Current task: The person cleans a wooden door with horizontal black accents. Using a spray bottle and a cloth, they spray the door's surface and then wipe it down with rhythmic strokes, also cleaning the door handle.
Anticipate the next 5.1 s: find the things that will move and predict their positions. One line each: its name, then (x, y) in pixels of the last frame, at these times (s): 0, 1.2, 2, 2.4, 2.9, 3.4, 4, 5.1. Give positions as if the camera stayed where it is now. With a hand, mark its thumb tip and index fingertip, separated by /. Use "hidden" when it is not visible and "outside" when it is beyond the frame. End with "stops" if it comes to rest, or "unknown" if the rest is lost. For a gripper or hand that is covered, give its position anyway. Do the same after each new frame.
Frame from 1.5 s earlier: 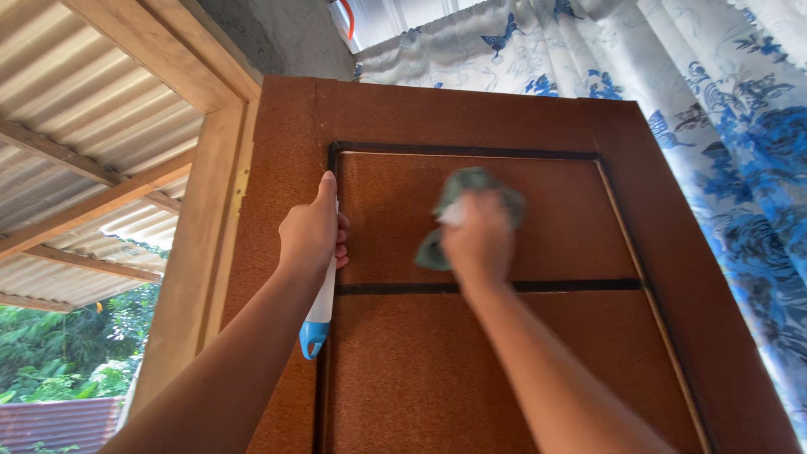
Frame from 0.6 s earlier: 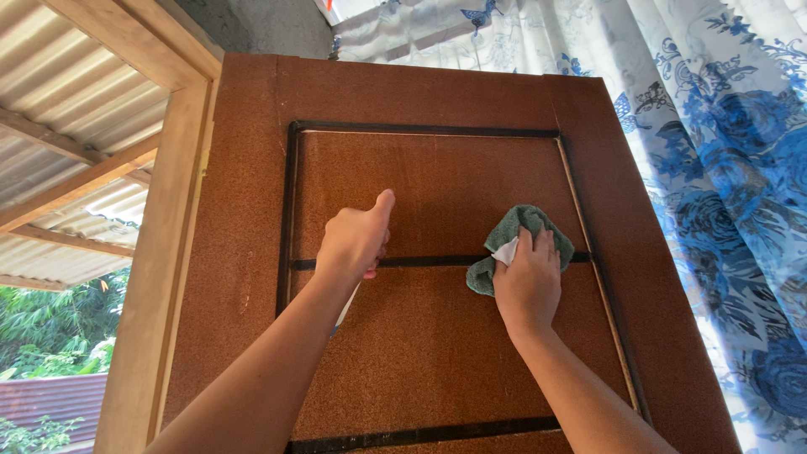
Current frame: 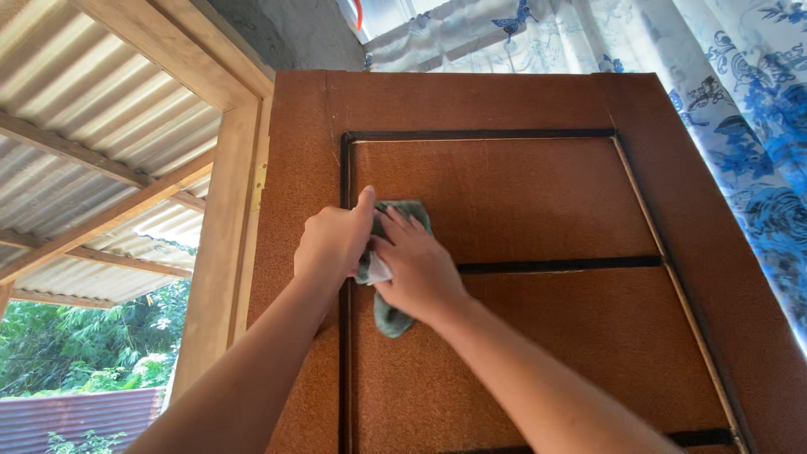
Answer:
white spray bottle with blue end: hidden (293, 218) (307, 222) (361, 219) (444, 201) (508, 203) (503, 265) (387, 360)
green cloth with white tag: (392, 259) (403, 155) (366, 213) (433, 175) (579, 153) (646, 228) (540, 262) (485, 325)
left hand: (368, 188)/(360, 245) (292, 99)/(307, 160) (298, 105)/(317, 163) (359, 110)/(374, 163) (449, 97)/(459, 149) (507, 102)/(519, 149) (517, 150)/(524, 208) (401, 233)/(408, 290)
right hand: (370, 268)/(370, 246) (382, 155)/(395, 126) (353, 217)/(343, 198) (420, 178)/(418, 136) (575, 151)/(579, 118) (634, 225)/(655, 202) (512, 265)/(511, 232) (461, 319)/(466, 282)

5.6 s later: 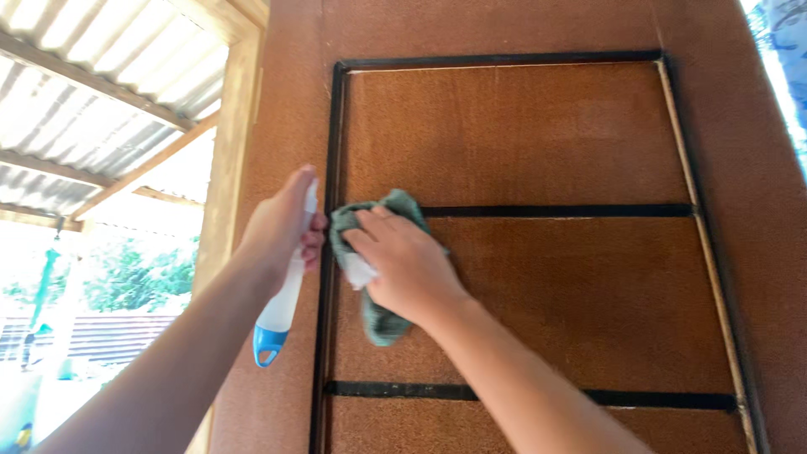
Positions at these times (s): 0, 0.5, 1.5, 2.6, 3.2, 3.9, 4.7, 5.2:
white spray bottle with blue end: (289, 280) (349, 307) (269, 322) (260, 325) (254, 327) (253, 335) (298, 330) (442, 323)
green cloth with white tag: (381, 260) (530, 269) (454, 271) (355, 267) (326, 313) (342, 401) (416, 272) (581, 269)
left hand: (308, 168)/(312, 221) (391, 206)/(386, 250) (290, 216)/(298, 266) (266, 224)/(280, 275) (252, 225)/(268, 275) (251, 230)/(267, 279) (286, 219)/(306, 271) (449, 213)/(460, 266)
right hand: (372, 271)/(353, 233) (515, 269)/(511, 234) (432, 261)/(436, 236) (347, 283)/(320, 258) (323, 310)/(306, 278) (316, 433)/(300, 405) (402, 271)/(386, 236) (567, 262)/(558, 229)

